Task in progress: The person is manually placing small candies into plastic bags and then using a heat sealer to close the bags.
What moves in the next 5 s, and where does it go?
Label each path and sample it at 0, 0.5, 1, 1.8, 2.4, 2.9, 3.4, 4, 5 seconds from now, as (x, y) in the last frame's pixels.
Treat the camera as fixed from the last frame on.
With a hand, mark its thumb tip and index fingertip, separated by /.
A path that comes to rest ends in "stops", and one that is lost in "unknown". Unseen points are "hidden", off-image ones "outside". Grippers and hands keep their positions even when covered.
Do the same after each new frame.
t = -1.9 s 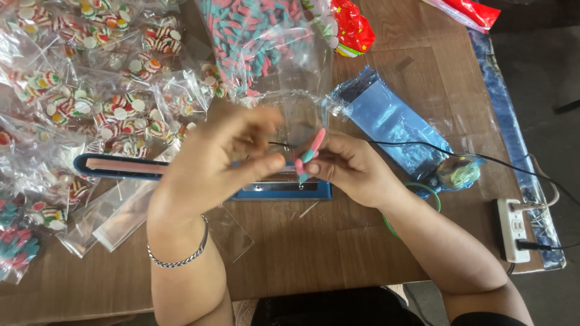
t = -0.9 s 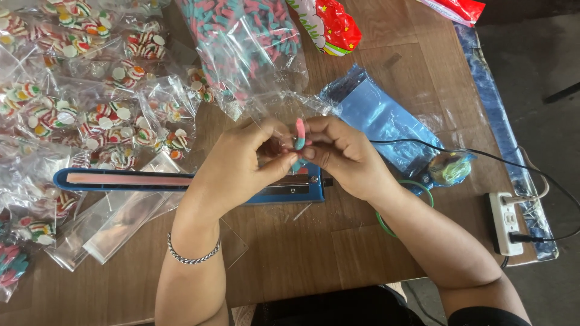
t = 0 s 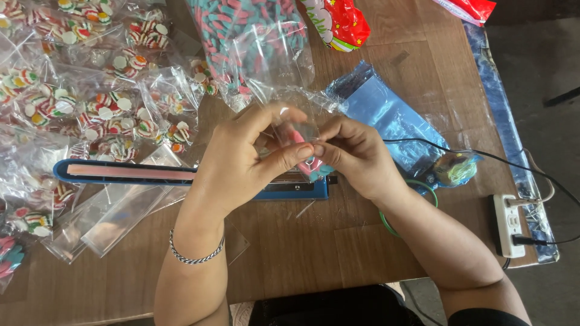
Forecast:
small clear plastic bag: (292, 127) (291, 124) (291, 128) (292, 124) (304, 124) (306, 125) (311, 120) (318, 119) (328, 125)
bunch of pink and blue gummy candies: (305, 156) (298, 158) (299, 155) (302, 155) (309, 153) (307, 153) (304, 153) (306, 155) (319, 168)
left hand: (309, 150)/(302, 124) (303, 131)/(295, 130) (316, 148)/(307, 131) (300, 142)/(288, 120) (305, 139)/(304, 132) (310, 137)/(305, 122) (307, 129)/(300, 133) (312, 131)/(304, 136) (330, 131)/(323, 134)
right hand: (314, 148)/(318, 149) (303, 172)/(297, 141) (305, 177)/(305, 151) (306, 166)/(307, 129) (308, 166)/(311, 126) (305, 163)/(311, 133) (307, 156)/(309, 117) (311, 161)/(303, 115) (317, 156)/(316, 143)

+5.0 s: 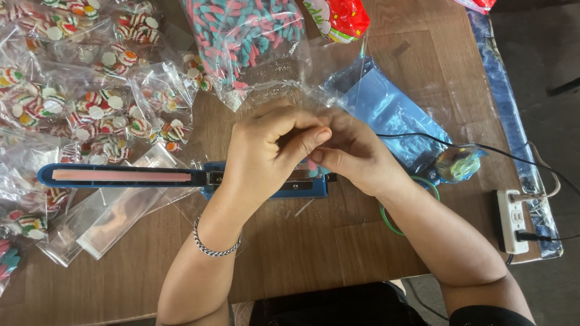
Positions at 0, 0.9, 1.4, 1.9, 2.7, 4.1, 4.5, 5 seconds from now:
small clear plastic bag: (324, 122) (333, 121) (325, 139) (285, 115) (284, 118) (301, 121) (308, 125) (311, 133)
bunch of pink and blue gummy candies: (315, 168) (327, 155) (324, 178) (300, 143) (312, 143) (313, 161) (313, 165) (322, 178)
left hand: (326, 129)/(319, 131) (324, 144)/(313, 102) (323, 134)/(320, 126) (277, 103)/(279, 108) (305, 138)/(304, 133) (307, 131)/(304, 136) stops
right hand: (314, 155)/(312, 141) (328, 127)/(329, 126) (312, 155)/(313, 151) (303, 160)/(287, 138) (315, 138)/(312, 139) (310, 154)/(311, 153) (311, 153)/(307, 144) (311, 161)/(309, 143)

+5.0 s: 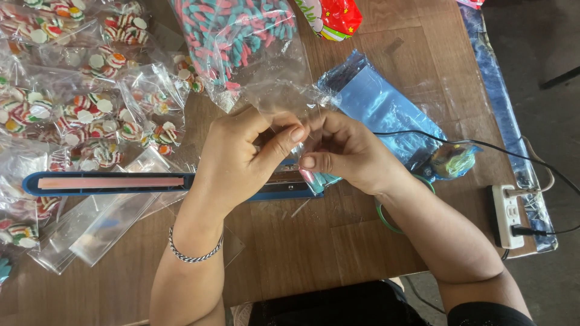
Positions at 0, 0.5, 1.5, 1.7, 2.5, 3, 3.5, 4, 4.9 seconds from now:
small clear plastic bag: (304, 134) (312, 140) (283, 137) (275, 134) (318, 144) (350, 110) (371, 100) (380, 103) (380, 95)
bunch of pink and blue gummy candies: (315, 179) (313, 182) (291, 160) (293, 163) (304, 168) (349, 137) (371, 139) (381, 143) (383, 137)
left hand: (300, 130)/(296, 134) (302, 130)/(298, 136) (282, 115)/(289, 118) (259, 102)/(259, 110) (329, 135)/(317, 137) (259, 94)/(261, 80) (243, 82)/(250, 76) (247, 65)/(259, 42) (244, 85)/(247, 84)
right hand: (304, 162)/(301, 144) (304, 166)/(297, 148) (298, 167)/(284, 153) (292, 164)/(280, 155) (308, 144)/(306, 143) (337, 117)/(347, 120) (350, 107)/(356, 103) (356, 110)/(363, 105) (357, 106)/(363, 104)

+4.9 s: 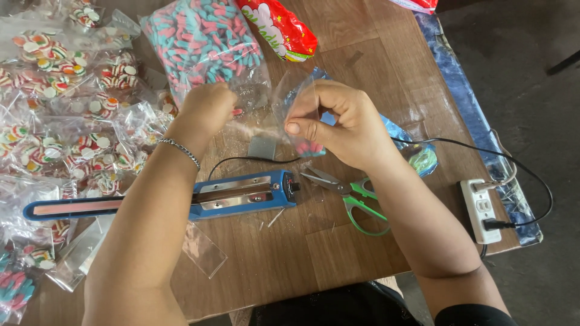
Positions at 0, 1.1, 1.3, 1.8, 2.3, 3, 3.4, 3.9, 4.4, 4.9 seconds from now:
small clear plastic bag: (301, 113) (301, 108) (301, 107) (304, 108) (303, 104) (307, 102) (306, 101) stops
bunch of pink and blue gummy candies: (310, 149) (310, 140) (310, 138) stops
left hand: (224, 112)/(227, 110) (214, 106)/(224, 95) (218, 106)/(225, 105) (217, 92)/(221, 89) (245, 94)/(242, 98) (213, 95)/(215, 90) (216, 97)/(219, 92) (247, 98)/(243, 104) (257, 114)/(251, 101) (254, 121)/(246, 115)
right hand: (282, 125)/(288, 122) (288, 117)/(296, 120) (288, 117)/(298, 120) (291, 118)/(299, 122) (289, 115)/(300, 118) (292, 113)/(304, 117) (293, 112)/(304, 116) (292, 114)/(304, 119) stops

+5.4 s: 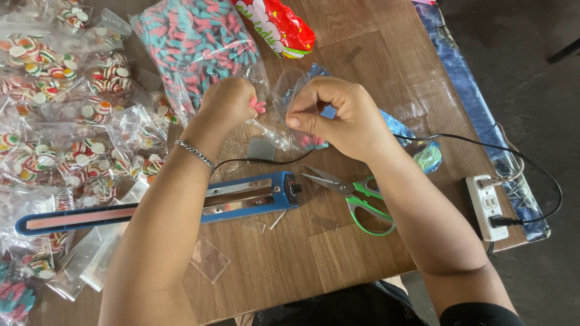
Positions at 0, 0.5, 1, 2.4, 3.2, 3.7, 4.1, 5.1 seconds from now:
small clear plastic bag: (299, 109) (281, 132) (268, 144) (260, 147) (250, 152) (254, 153) stops
bunch of pink and blue gummy candies: (312, 142) (286, 147) (278, 163) hidden hidden hidden hidden (268, 171)
bunch of pink and blue gummy candies: (257, 107) hidden (95, 185) (91, 179) (118, 177) (146, 177) (145, 170) (158, 161)
left hand: (253, 116)/(250, 111) (224, 96)/(213, 96) (231, 137)/(220, 129) (236, 146)/(224, 143) (236, 146)/(230, 145) (239, 150)/(236, 148) (244, 147)/(239, 144) (247, 148)/(241, 138)
right hand: (285, 122)/(288, 114) (275, 132)/(272, 125) (262, 152)/(269, 154) (260, 166)/(265, 163) (258, 171)/(261, 167) (258, 173)/(262, 166) (259, 168)/(264, 163) (259, 160)/(260, 163)

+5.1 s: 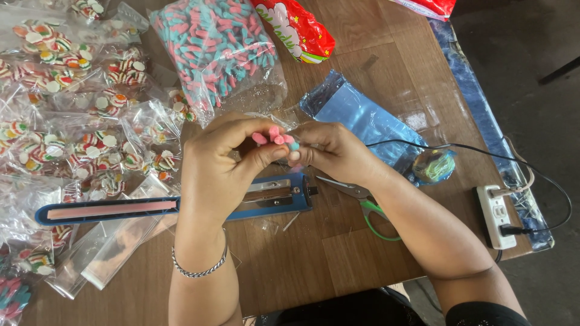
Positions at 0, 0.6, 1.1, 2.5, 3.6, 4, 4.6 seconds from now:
bunch of pink and blue gummy candies: (276, 139) (275, 137) (273, 140) (280, 138) (279, 148) (281, 143) (289, 138)
left hand: (285, 144)/(280, 133) (271, 138)/(272, 124) (274, 138)/(260, 130) (276, 120)/(277, 116) (275, 131)/(279, 130) (289, 157)/(278, 111) (285, 147)/(284, 126)
right hand: (290, 157)/(286, 161) (288, 158)/(287, 169) (285, 159)/(284, 167) (283, 160)/(283, 169) (282, 166)/(284, 168) (286, 160)/(278, 162) (288, 157)/(289, 160)

